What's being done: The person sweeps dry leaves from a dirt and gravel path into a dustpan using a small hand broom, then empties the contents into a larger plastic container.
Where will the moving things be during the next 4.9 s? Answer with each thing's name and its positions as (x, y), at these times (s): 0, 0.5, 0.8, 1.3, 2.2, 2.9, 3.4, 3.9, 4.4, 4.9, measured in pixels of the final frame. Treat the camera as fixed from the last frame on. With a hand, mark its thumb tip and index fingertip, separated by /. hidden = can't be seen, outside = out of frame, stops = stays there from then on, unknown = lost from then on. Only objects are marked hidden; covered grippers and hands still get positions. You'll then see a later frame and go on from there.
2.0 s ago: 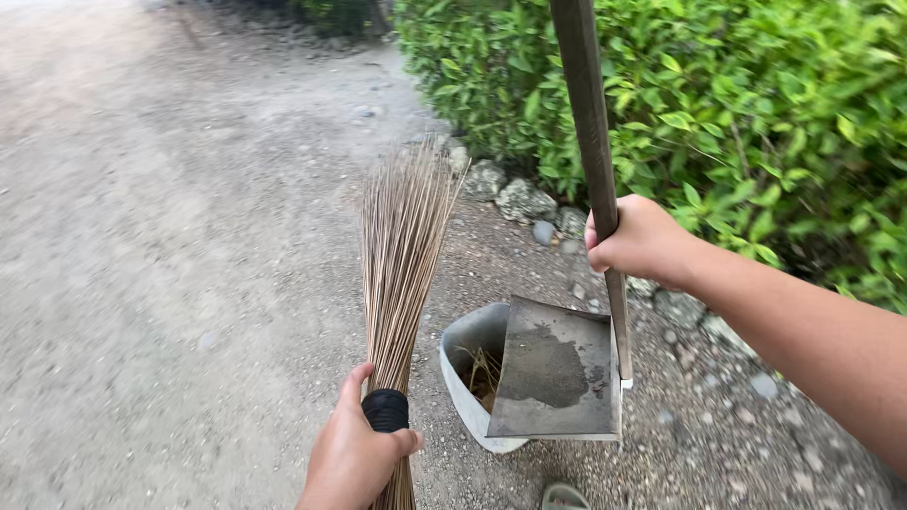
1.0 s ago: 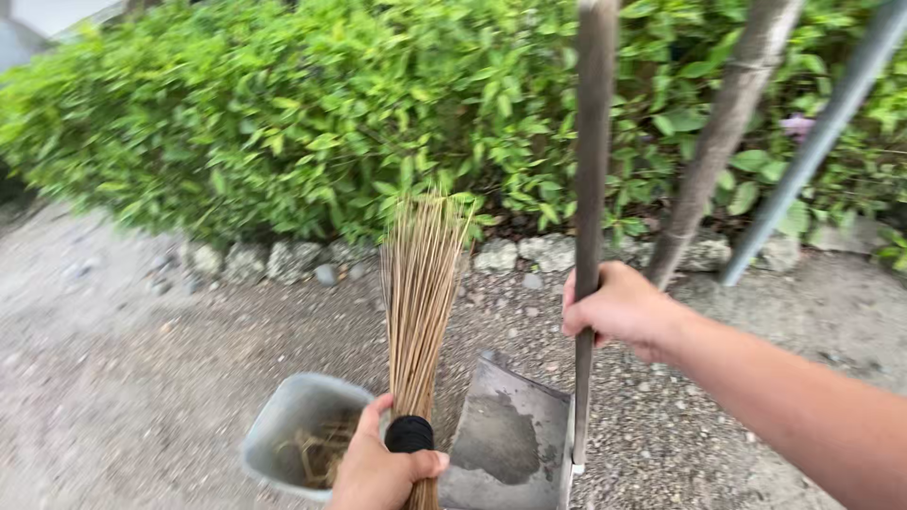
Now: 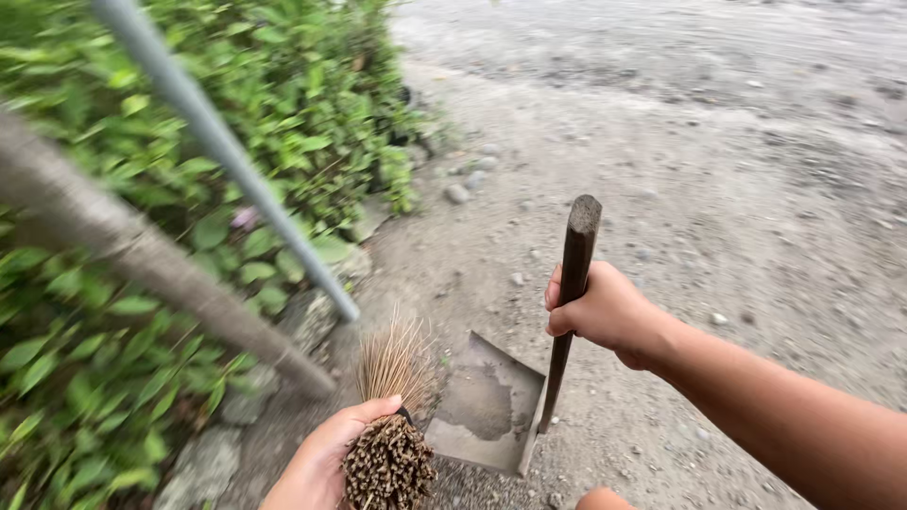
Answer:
stick hand broom with black band: (390, 418) (472, 368) (480, 349) (473, 365) (421, 367) (398, 365) (410, 400) (386, 357) (366, 304) (380, 362)
metal dustpan with long wooden handle: (486, 407) (550, 437) (586, 423) (573, 447) (522, 372) (495, 371) (488, 398) (485, 342) (472, 320) (477, 302)
orange-brown dry leaf: hidden hidden hidden hidden (290, 273) (290, 273) (290, 273) (290, 273) (290, 273) (334, 280)
left hand: (374, 425)/(394, 399) (482, 365)/(482, 380) (484, 339)/(485, 356) (472, 356)/(478, 369) (428, 361)/(436, 388) (403, 358)/(411, 377) (421, 403)/(429, 406) (398, 360)/(392, 358) (386, 323)/(382, 326) (389, 405)/(375, 377)
right hand: (550, 328)/(556, 309) (634, 378)/(644, 357) (649, 380)/(664, 365) (691, 379)/(708, 363) (581, 297)/(591, 283) (553, 274)/(566, 261) (538, 319)/(550, 306) (532, 267)/(539, 250) (504, 220)/(502, 202) (492, 202)/(490, 187)

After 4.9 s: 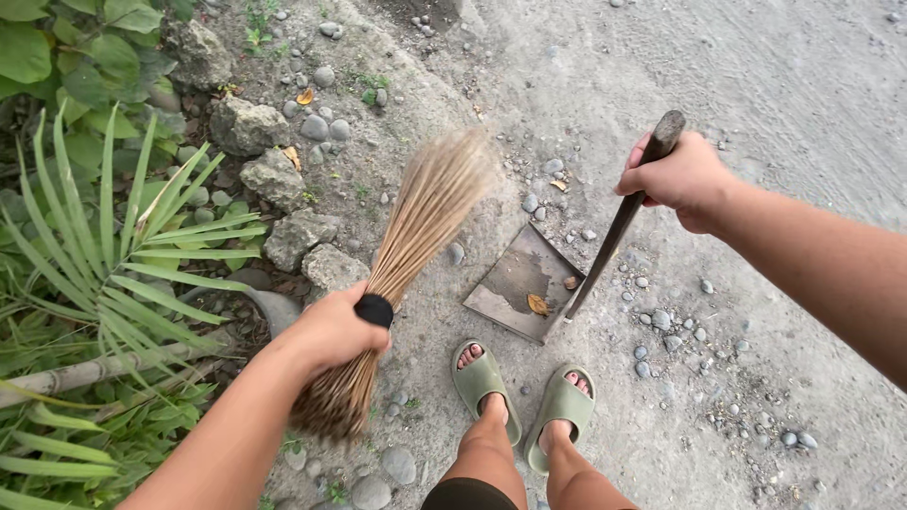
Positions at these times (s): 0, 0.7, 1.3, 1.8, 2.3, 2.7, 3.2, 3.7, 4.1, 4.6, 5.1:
stick hand broom with black band: (385, 286) (374, 236) (510, 273) (468, 270) (482, 287) (427, 226) (356, 221) (260, 224) (101, 160) (10, 76) (61, 20)
metal dustpan with long wooden handle: (526, 283) (519, 277) (678, 277) (615, 289) (573, 230) (556, 203) (485, 188) (368, 159) (265, 88) outside outside
orange-brown dry leaf: (537, 305) (522, 249) (750, 205) (662, 250) (612, 163) (554, 111) (459, 43) (305, 30) outside outside outside
tan oval dry leaf: (571, 282) (560, 271) (706, 225) (633, 249) (583, 187) (559, 151) (480, 127) (342, 90) (222, 10) outside outside
small curled dry leaf: (558, 184) (558, 184) (558, 184) (557, 193) (555, 203) (554, 210) (480, 200) (370, 181) (281, 121) (218, 18) (153, 1)
left hand: (380, 346)/(368, 294) (369, 280)/(368, 263) (494, 304)/(496, 299) (459, 303)/(453, 277) (491, 307)/(487, 306) (435, 265)/(430, 250) (364, 257)/(361, 247) (281, 268)/(273, 261) (123, 201)/(77, 176) (51, 130)/outside (151, 43)/(66, 56)
right hand: (619, 189)/(631, 172) (712, 291)/(735, 278) (769, 277)/(782, 272) (745, 291)/(763, 282) (689, 211)/(700, 197) (689, 176)/(703, 165) (628, 141)/(641, 126) (475, 64)/(483, 45) outside outside outside

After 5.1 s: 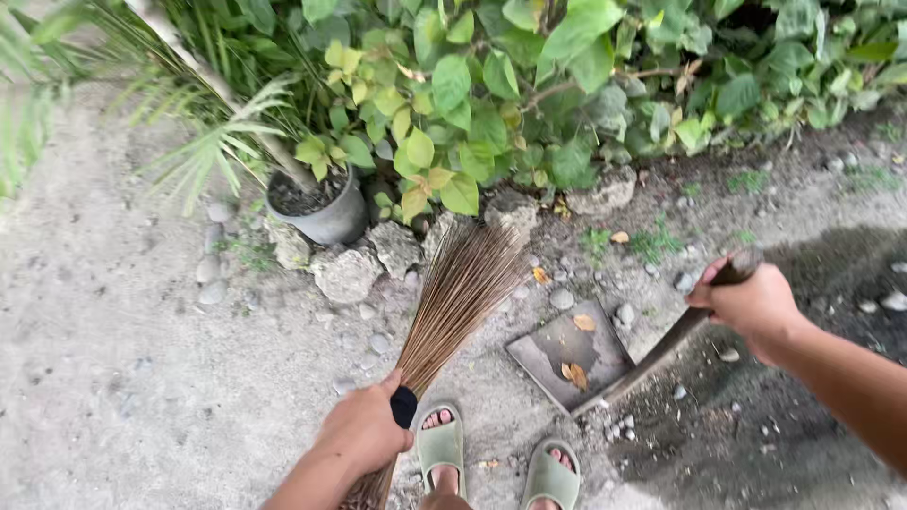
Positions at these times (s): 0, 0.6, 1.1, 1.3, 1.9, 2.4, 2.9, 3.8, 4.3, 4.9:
stick hand broom with black band: (422, 361) (452, 350) (463, 345) (478, 357) (473, 288) (455, 342) (443, 359) (503, 318) (503, 326) (570, 394)
metal dustpan with long wooden handle: (572, 356) (562, 331) (579, 341) (587, 346) (587, 325) (581, 326) (571, 335) (583, 390) (701, 418) (763, 409)
orange-brown dry leaf: (578, 375) (570, 346) (584, 357) (587, 363) (595, 342) (593, 344) (578, 353) (576, 413) (704, 436) (772, 435)
tan oval dry leaf: (584, 323) (567, 296) (593, 308) (601, 315) (588, 293) (585, 292) (579, 300) (610, 369) (720, 380) (772, 373)
small curled dry leaf: (567, 371) (553, 346) (569, 357) (573, 362) (576, 343) (574, 345) (563, 352) (563, 404) (673, 423) (730, 420)
bright orange dry leaf: (539, 275) (539, 275) (539, 275) (539, 275) (539, 275) (551, 292) (564, 310) (601, 419) (738, 444) (806, 437)
pale elongated dry leaf: hidden hidden (503, 234) (507, 295) stops
left hand: (408, 442)/(394, 367) (479, 410)/(444, 380) (482, 399)/(453, 374) (478, 414)/(456, 377) (474, 338)/(458, 293) (459, 399)/(437, 343) (445, 416)/(424, 357) (439, 357)/(468, 306) (481, 381)/(481, 311) (553, 454)/(544, 381)
right hand: (690, 294)/(704, 286) (640, 251)/(649, 244) (686, 281)/(697, 278) (706, 300)/(720, 291) (678, 245)/(683, 237) (647, 251)/(651, 247) (643, 258)/(649, 256) (791, 436)/(821, 434) outside (892, 310)/outside

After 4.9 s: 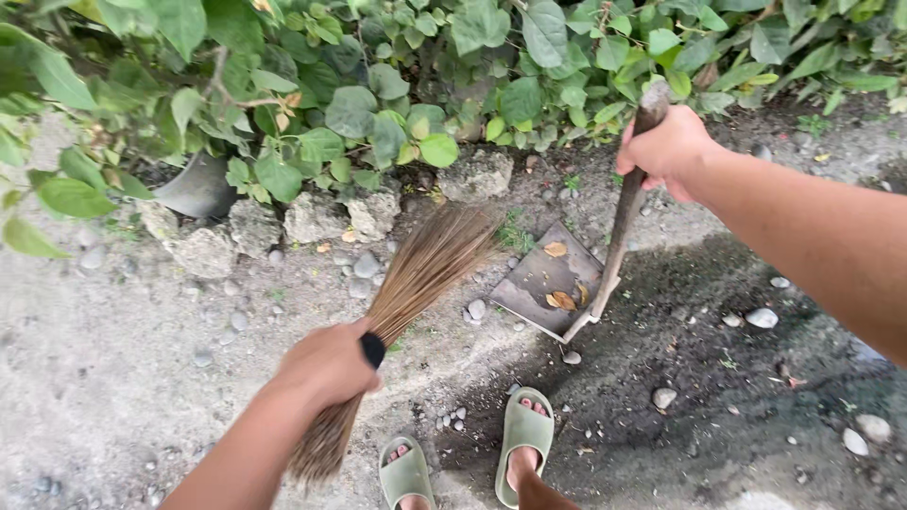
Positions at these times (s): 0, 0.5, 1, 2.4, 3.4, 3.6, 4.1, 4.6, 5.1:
stick hand broom with black band: (385, 326) (420, 331) (394, 320) (401, 401) (462, 316) (484, 346) (503, 347) (554, 244) (594, 317)
metal dustpan with long wooden handle: (554, 282) (556, 280) (550, 297) (575, 311) (624, 334) (608, 333) (632, 326) (669, 343) (728, 369)
orange-brown dry leaf: (564, 300) (571, 293) (567, 311) (589, 327) (636, 352) (620, 352) (643, 349) (668, 366) (728, 393)
tan oval dry leaf: (554, 249) (549, 246) (543, 263) (572, 277) (623, 298) (607, 300) (636, 294) (688, 313) (762, 345)
small curled dry leaf: (551, 300) (561, 298) (556, 314) (578, 330) hidden hidden hidden hidden hidden
bright orange dry leaf: (582, 293) (588, 282) (583, 300) (611, 320) (662, 348) (644, 347) (672, 345) (700, 374) (763, 407)
left hand: (373, 384)/(364, 323) (435, 380)/(420, 355) (422, 372)/(405, 356) (398, 483)/(381, 392) (456, 364)/(455, 332) (489, 382)/(476, 360) (502, 388)/(493, 362) (545, 275)/(543, 258) (566, 353)/(568, 325)
right hand: (617, 166)/(625, 149) (584, 140)/(586, 126) (638, 152)/(643, 134) (680, 180)/(693, 153) (720, 243)/(730, 233) (700, 248)/(708, 230) (756, 247)/(769, 233) outside outside

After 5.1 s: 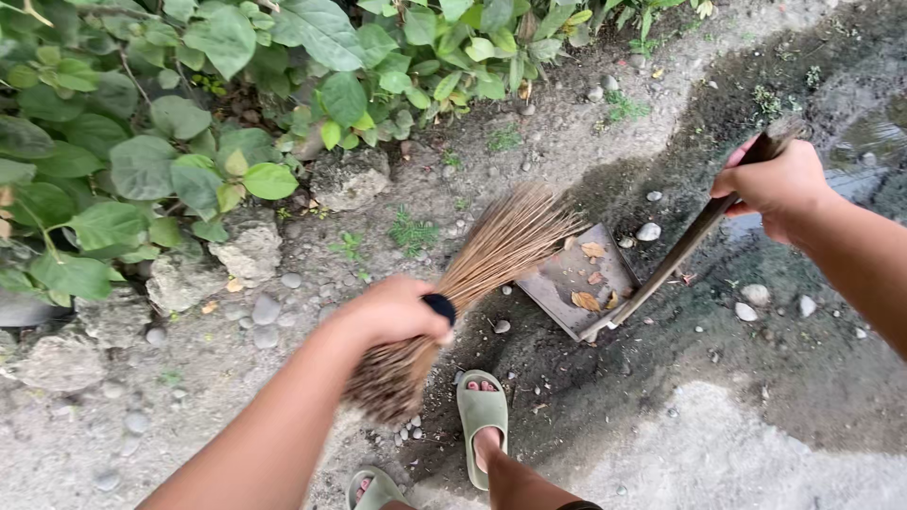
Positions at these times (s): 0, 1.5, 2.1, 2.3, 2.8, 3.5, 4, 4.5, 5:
stick hand broom with black band: (453, 295) (240, 379) (101, 453) (151, 368) (124, 377) (107, 377) (66, 377) (46, 437) (92, 437)
metal dustpan with long wooden handle: (578, 280) (416, 276) (243, 280) (193, 301) (198, 289) (167, 297) (151, 296) (173, 282) (251, 274)
orange-brown dry leaf: (585, 300) (431, 288) (267, 283) (217, 303) (223, 292) (193, 298) (179, 297) (200, 285) (272, 278)
tan oval dry leaf: (592, 249) (403, 243) (219, 253) (166, 276) (175, 262) (143, 269) (127, 268) (151, 256) (232, 244)
bright orange dry leaf: (612, 299) (447, 271) (277, 263) (228, 280) (233, 270) (201, 275) (190, 275) (211, 264) (283, 258)
pale elongated dry leaf: (234, 283) (234, 283) (234, 283) (234, 283) (100, 275) hidden hidden hidden hidden
left hand: (441, 342)/(437, 310) (247, 443)/(234, 410) (130, 465)/(120, 488) (186, 366)/(168, 377) (168, 395)/(150, 412) (152, 384)/(137, 397) (127, 394)/(99, 409) (73, 467)/(69, 457) (138, 440)/(135, 457)
right hand: (713, 186)/(732, 170) (501, 185)/(504, 163) (295, 131)/(285, 104) (207, 151)/(190, 128) (142, 154)/(132, 138) (127, 172)/(115, 153) (132, 174)/(120, 153) (157, 163)/(146, 145) (339, 178)/(334, 159)

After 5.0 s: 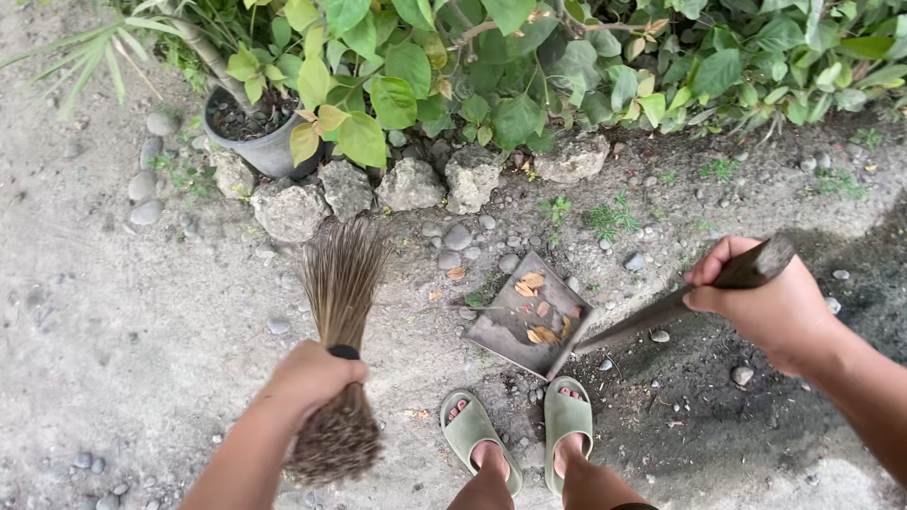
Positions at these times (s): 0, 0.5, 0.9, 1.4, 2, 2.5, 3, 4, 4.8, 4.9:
stick hand broom with black band: (340, 347) (353, 399) (382, 391) (432, 350) (488, 339) (461, 337) (499, 350) (435, 351) outside outside
metal dustpan with long wooden handle: (529, 316) (567, 353) (557, 336) (571, 312) (587, 316) (586, 299) (593, 291) (570, 321) outside outside
orange-brown dry leaf: (543, 334) (578, 371) (572, 352) (589, 326) (605, 333) (602, 317) (604, 309) (586, 342) outside outside
tan oval dry leaf: (533, 279) (567, 314) (552, 299) (563, 276) (585, 281) (588, 263) (593, 254) (569, 285) (566, 461) outside
bright orange dry leaf: (565, 326) (605, 362) hidden hidden hidden hidden hidden hidden hidden hidden
left hand: (365, 380)/(350, 382) (338, 446)/(331, 457) (393, 406)/(390, 427) (459, 362)/(452, 369) (517, 371)/(491, 370) (473, 370)/(462, 377) (502, 384)/(492, 386) (413, 330)/(441, 341) outside outside
right hand: (685, 302)/(701, 285) (661, 313)/(669, 302) (625, 297)/(632, 287) (629, 273)/(634, 263) (656, 286)/(661, 276) (661, 279)/(667, 270) (669, 270)/(678, 261) (644, 268)/(652, 260) (657, 316)/(660, 298) (672, 345)/(675, 326)

